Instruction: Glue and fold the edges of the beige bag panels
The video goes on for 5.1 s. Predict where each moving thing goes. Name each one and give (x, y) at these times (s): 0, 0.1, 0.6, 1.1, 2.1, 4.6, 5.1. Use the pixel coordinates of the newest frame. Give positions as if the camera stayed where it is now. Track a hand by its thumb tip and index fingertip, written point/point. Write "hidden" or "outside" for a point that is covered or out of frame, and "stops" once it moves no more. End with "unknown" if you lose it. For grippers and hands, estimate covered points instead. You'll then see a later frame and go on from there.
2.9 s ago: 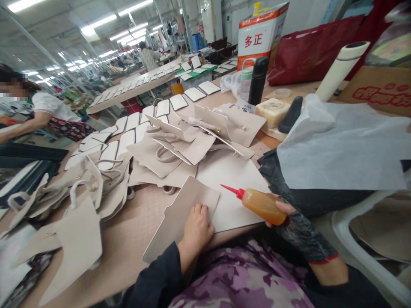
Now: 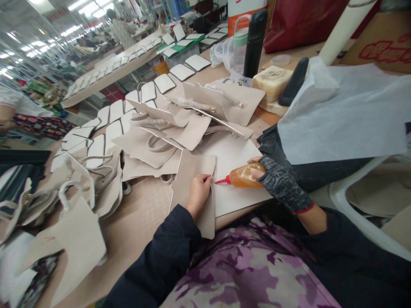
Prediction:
amber glue bottle with red nozzle: (247, 176) (248, 179) (249, 197) (250, 214) (258, 162) hidden hidden
beige bag panel with handle: (194, 192) (194, 192) (194, 191) (194, 191) (194, 197) (177, 153) (177, 153)
beige bag panel with handle: (79, 242) (79, 242) (79, 242) (79, 242) (79, 242) (64, 265) (14, 221)
left hand: (211, 178)/(213, 178) (211, 178)/(213, 178) (211, 178)/(213, 178) (211, 178)/(213, 178) (186, 190)/(186, 177) (89, 260)/(88, 251) (2, 290)/outside
right hand: (254, 169)/(251, 162) (255, 172)/(252, 165) (257, 189)/(252, 180) (257, 203)/(252, 195) (269, 162)/(253, 162) unknown

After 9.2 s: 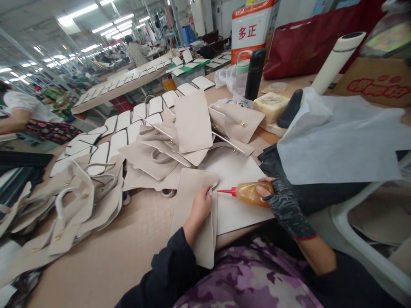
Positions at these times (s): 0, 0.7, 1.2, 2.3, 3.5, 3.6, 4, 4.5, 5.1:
amber glue bottle with red nozzle: (253, 193) (247, 183) (246, 189) (253, 226) (277, 167) (272, 168) (253, 177) (255, 180) (255, 180)
beige bag panel with handle: (195, 214) (195, 213) (195, 213) (196, 212) (197, 213) (197, 214) (195, 216) (200, 216) (202, 226)
left hand: (208, 194)/(213, 186) (211, 193)/(214, 187) (211, 192)/(214, 187) (213, 192)/(214, 187) (213, 214)/(219, 207) (208, 214)/(214, 207) (184, 204)/(180, 200) (186, 221)/(184, 208) (185, 227)/(183, 210)
right hand: (259, 187)/(262, 182) (253, 180)/(254, 174) (251, 182)/(253, 177) (259, 218)/(257, 210) (284, 178)/(264, 172) (284, 175)/(261, 170) (258, 191)/(267, 175) (209, 215)/(208, 205) (209, 185)/(209, 188)

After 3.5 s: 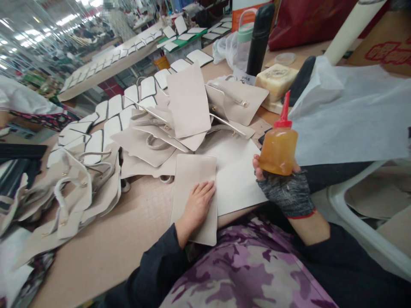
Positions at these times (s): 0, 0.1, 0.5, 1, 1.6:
amber glue bottle with red nozzle: (279, 149) (273, 150) (252, 160) (254, 164) (254, 164)
beige bag panel with handle: (195, 198) (195, 199) (193, 202) (198, 202) (200, 211)
left hand: (211, 199)/(217, 192) (206, 199)/(212, 192) (181, 191)/(178, 187) (183, 208)/(181, 195) (183, 213)/(180, 197)
right hand: (285, 160)/(264, 156) (285, 157)/(261, 153) (256, 174)/(266, 159) (207, 201)/(205, 191) (206, 171)/(206, 174)

